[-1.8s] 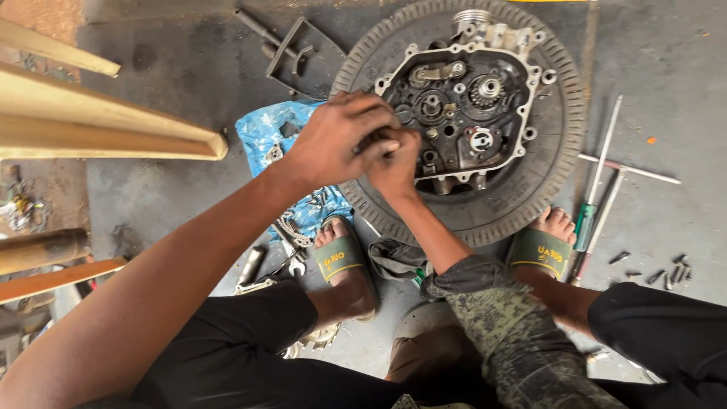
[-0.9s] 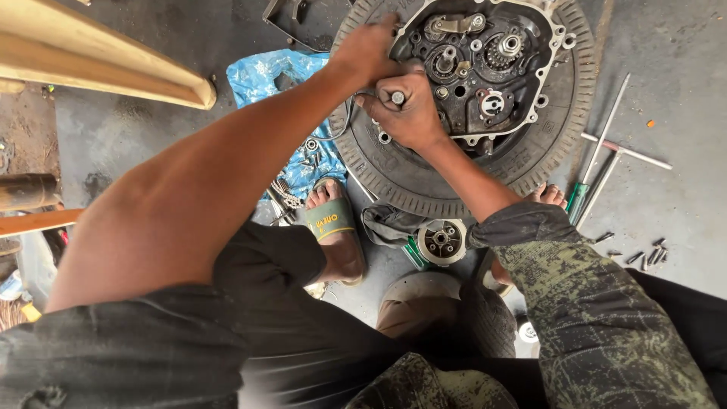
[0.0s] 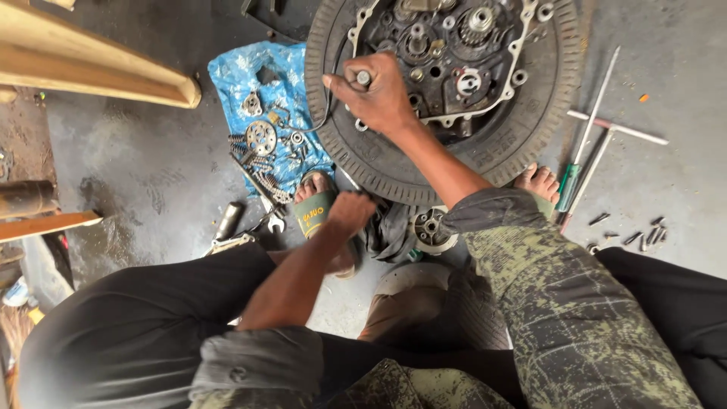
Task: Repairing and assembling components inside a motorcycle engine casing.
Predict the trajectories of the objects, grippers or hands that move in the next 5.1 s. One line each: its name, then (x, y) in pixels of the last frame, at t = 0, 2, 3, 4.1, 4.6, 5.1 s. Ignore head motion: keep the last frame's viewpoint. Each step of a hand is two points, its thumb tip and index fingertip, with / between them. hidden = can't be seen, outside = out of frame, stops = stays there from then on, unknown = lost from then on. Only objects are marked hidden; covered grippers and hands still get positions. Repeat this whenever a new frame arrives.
open motorcycle engine casing: (443, 51) (443, 51) (443, 51) (443, 51) (443, 51) (437, 31)
steel shaft with gear: (362, 78) (344, 67) hidden hidden hidden hidden
dark grey rag: (386, 233) (368, 253) stops
left hand: (367, 212)/(371, 209) outside (347, 73)/(374, 49) (363, 69)/(373, 59) (355, 65)/(345, 68) (367, 79)/(351, 78)
right hand: (327, 79)/(366, 98) (321, 66)/(329, 58) (348, 70)/(343, 59) (430, 24)/(420, 9) outside (401, 72)/outside

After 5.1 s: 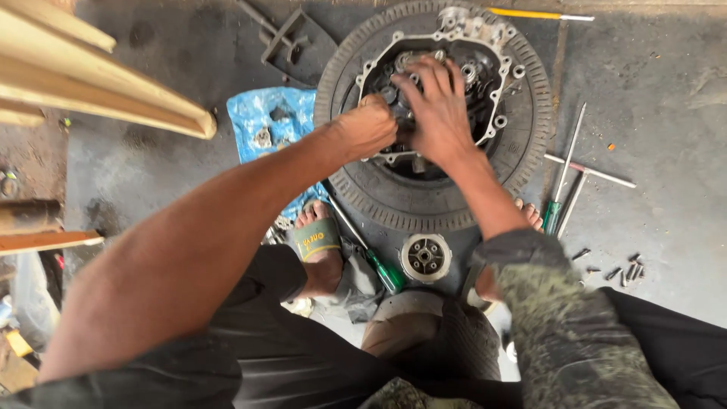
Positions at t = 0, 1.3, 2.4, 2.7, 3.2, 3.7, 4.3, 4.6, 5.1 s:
open motorcycle engine casing: (434, 97) (454, 109) (446, 111) (444, 110) (446, 114) (446, 118) (436, 128) (446, 127) (447, 141)
left hand: (370, 131)/(356, 129) (395, 147)/(382, 143) (355, 138)/(379, 124) (360, 133)/(376, 121) (355, 141)/(377, 131) (379, 150)/(375, 134) (399, 146)/(377, 154) (400, 124)/(395, 148) (395, 107)/(378, 137)
right hand: (402, 128)/(403, 70) (419, 113)/(411, 101) (384, 96)/(358, 87) (388, 117)/(370, 92) (382, 110)/(357, 96) (364, 121)/(381, 100) (354, 112)/(367, 97) (360, 114)/(367, 91) (376, 131)/(371, 104)

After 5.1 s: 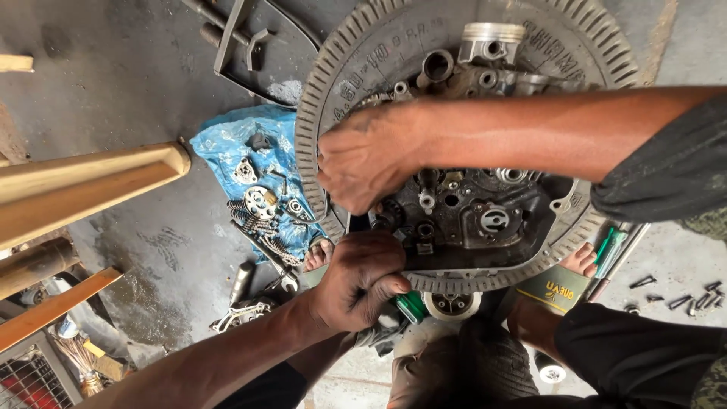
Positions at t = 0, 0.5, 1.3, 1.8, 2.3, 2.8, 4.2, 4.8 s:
open motorcycle engine casing: (477, 176) (473, 178) (463, 160) (443, 150) (457, 150) (463, 154) (482, 149) (480, 150)
steel shaft with gear: (369, 285) (370, 293) (365, 265) (362, 264) (392, 233) (364, 265) (390, 249) (387, 250)
left hand: (408, 287)/(387, 288) (412, 316)/(396, 281) (389, 248)/(382, 256) (372, 292)/(375, 242) (364, 266)/(387, 263) (405, 260)/(408, 256) (415, 223)/(402, 235) (387, 216)/(406, 228)
right hand: (379, 200)/(368, 163) (350, 191)/(368, 172) (364, 167)/(359, 148) (349, 174)/(349, 153) (368, 188)/(350, 153) (366, 186)/(363, 152) (375, 159)/(390, 149) (368, 155)/(372, 153)

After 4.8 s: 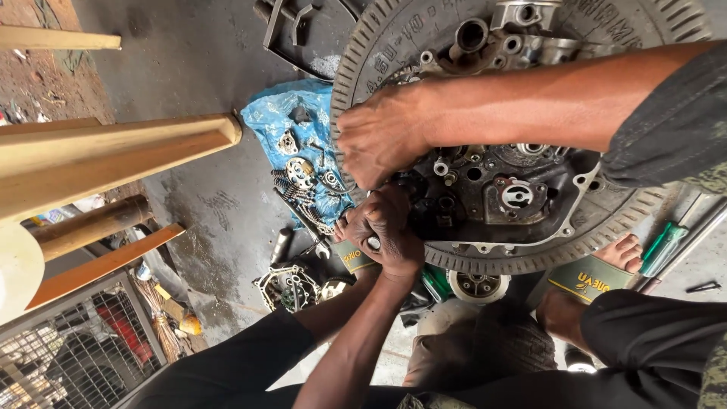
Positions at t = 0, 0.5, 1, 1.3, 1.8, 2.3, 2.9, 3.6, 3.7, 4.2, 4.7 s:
open motorcycle engine casing: (491, 153) (485, 157) (477, 160) (473, 161) (475, 178) (476, 233) (470, 209) (475, 202) (481, 183) (477, 193) (488, 181)
steel shaft with gear: (374, 242) (367, 247) (360, 248) (357, 247) (362, 255) (361, 266) (363, 257) (383, 235) (382, 235) (384, 221) (380, 218)
left hand: (372, 208)/(399, 224) (354, 214)/(390, 223) (351, 210)/(375, 228) (341, 226)/(380, 239) (347, 242)/(383, 253) (348, 258)/(378, 268) (346, 250)/(384, 243) (362, 228)/(399, 230) (359, 230)/(401, 227) (367, 218)/(404, 211) (412, 232)/(399, 220)
right hand: (379, 152)/(381, 150) (361, 172)/(378, 145) (344, 173)/(368, 153) (347, 154)/(355, 142) (383, 182)/(362, 174) (458, 244)/(449, 234) (411, 268)/(371, 227) (423, 257)/(388, 205) (440, 248)/(405, 211) (401, 227)/(403, 184) (410, 229)/(411, 195)

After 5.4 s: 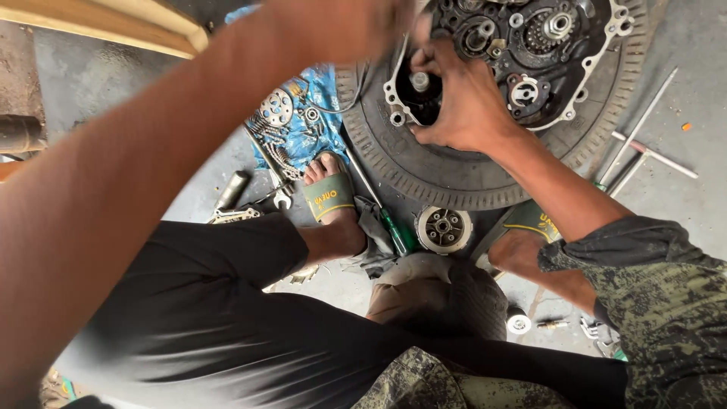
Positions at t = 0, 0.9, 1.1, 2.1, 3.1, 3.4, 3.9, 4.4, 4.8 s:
open motorcycle engine casing: (505, 48) (477, 3) (485, 1) outside (499, 17) (499, 30) (503, 45) (491, 38) (487, 35)
left hand: (411, 38)/(392, 19) (434, 100)/(422, 96) (428, 121)/(402, 112) (447, 22)/(456, 42) outside/(431, 30) outside/(433, 21) (423, 3)/(438, 44) outside/(430, 24) outside
right hand: (415, 128)/(427, 53) (420, 115)/(440, 85) (428, 79)/(424, 87) (392, 77)/(412, 36) (403, 86)/(415, 66) (406, 93)/(418, 71) (415, 86)/(417, 68) (405, 113)/(418, 82) (406, 119)/(423, 75)

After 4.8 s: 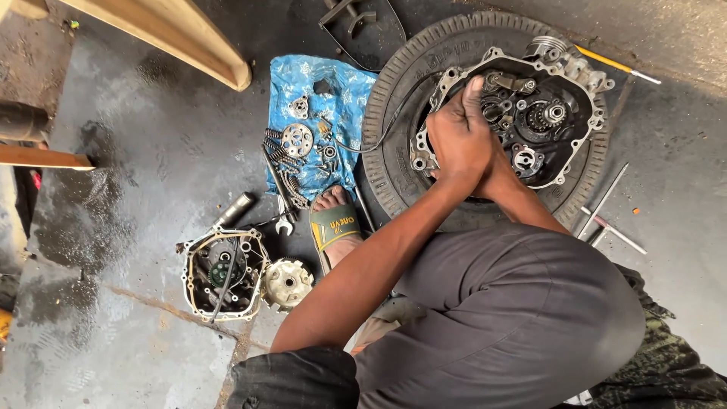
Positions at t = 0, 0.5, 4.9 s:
left hand: (477, 80)/(478, 87) (494, 88)/(482, 108) (478, 184)/(450, 154)
right hand: (436, 172)/(454, 141) (451, 161)/(459, 147) unknown

